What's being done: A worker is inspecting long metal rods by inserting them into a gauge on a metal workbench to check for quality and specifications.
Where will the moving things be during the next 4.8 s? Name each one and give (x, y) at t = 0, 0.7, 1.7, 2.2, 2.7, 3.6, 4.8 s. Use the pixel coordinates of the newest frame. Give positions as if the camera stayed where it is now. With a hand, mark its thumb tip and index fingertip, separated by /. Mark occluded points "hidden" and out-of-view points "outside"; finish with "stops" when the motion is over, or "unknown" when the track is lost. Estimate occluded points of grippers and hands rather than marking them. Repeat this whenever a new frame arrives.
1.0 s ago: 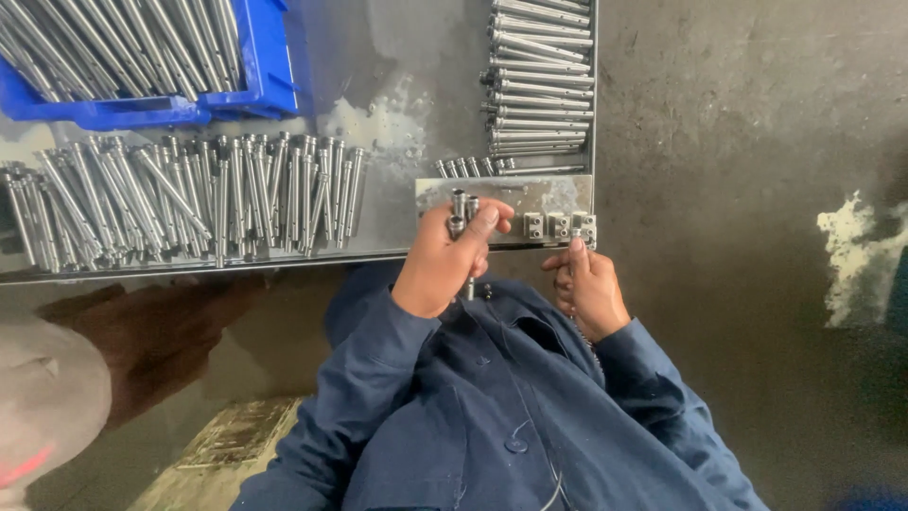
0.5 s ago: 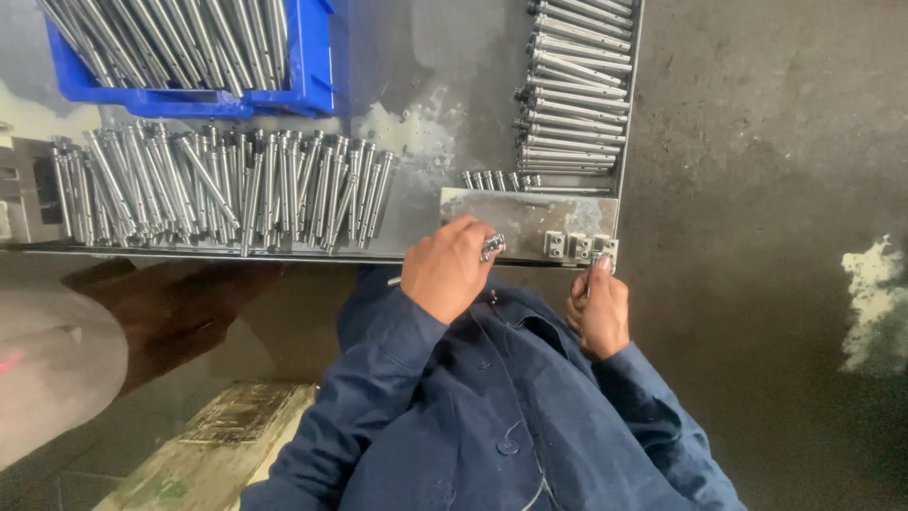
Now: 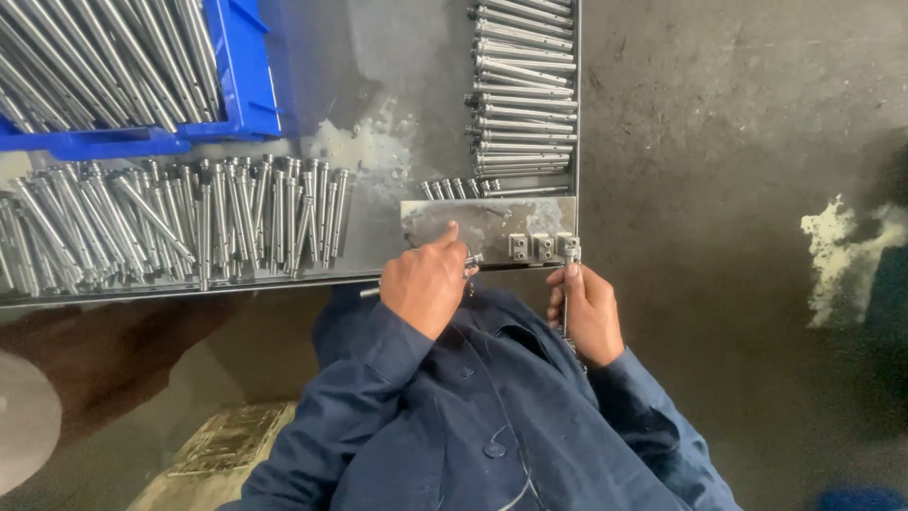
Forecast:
steel rod: hidden hidden (371, 280) (462, 269) (564, 285) (578, 283) hidden
steel rod: (420, 278) (420, 279) (364, 299) (436, 313) (442, 299) (427, 270) (424, 287)
left hand: (467, 277)/(450, 270) (468, 270)/(453, 271) (368, 236)/(384, 231) (440, 250)/(460, 200) (465, 255)/(489, 236) (476, 261)/(466, 248) (476, 261)/(466, 243)
right hand: (570, 266)/(547, 283) (560, 255)/(529, 281) (227, 5)/(251, 10) (462, 255)/(474, 193) (568, 265)/(535, 273) (584, 258)/(555, 268) unknown

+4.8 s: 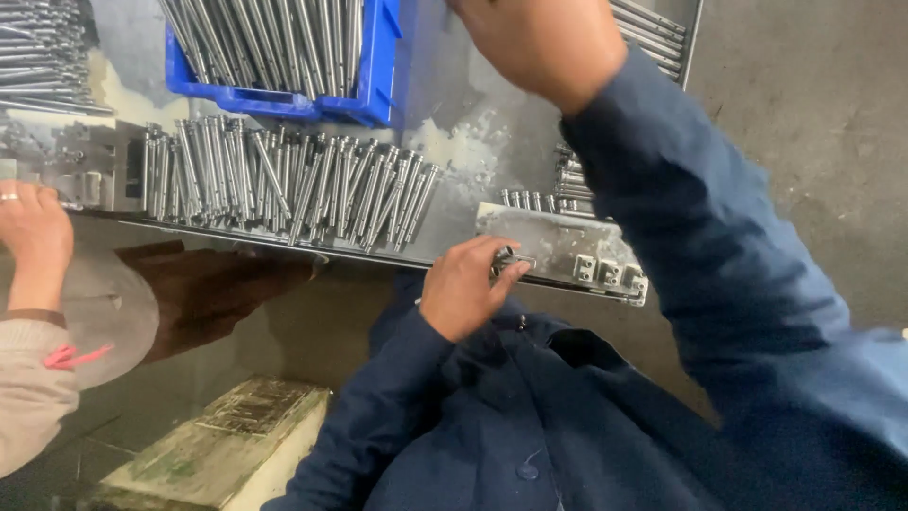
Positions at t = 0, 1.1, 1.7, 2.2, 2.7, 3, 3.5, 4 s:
steel rod: hidden (617, 312) (686, 259) (615, 235) hidden hidden hidden hidden
steel rod: (465, 278) (494, 261) (501, 274) (493, 277) (563, 278) (633, 299) (644, 310) (655, 308)
left hand: (520, 262)/(513, 246) (543, 281)/(532, 248) (542, 276)/(523, 265) (556, 287)/(545, 254) (545, 217)/(554, 202) (613, 302)/(630, 262) (464, 214)/(404, 155) (446, 203)/(398, 147)

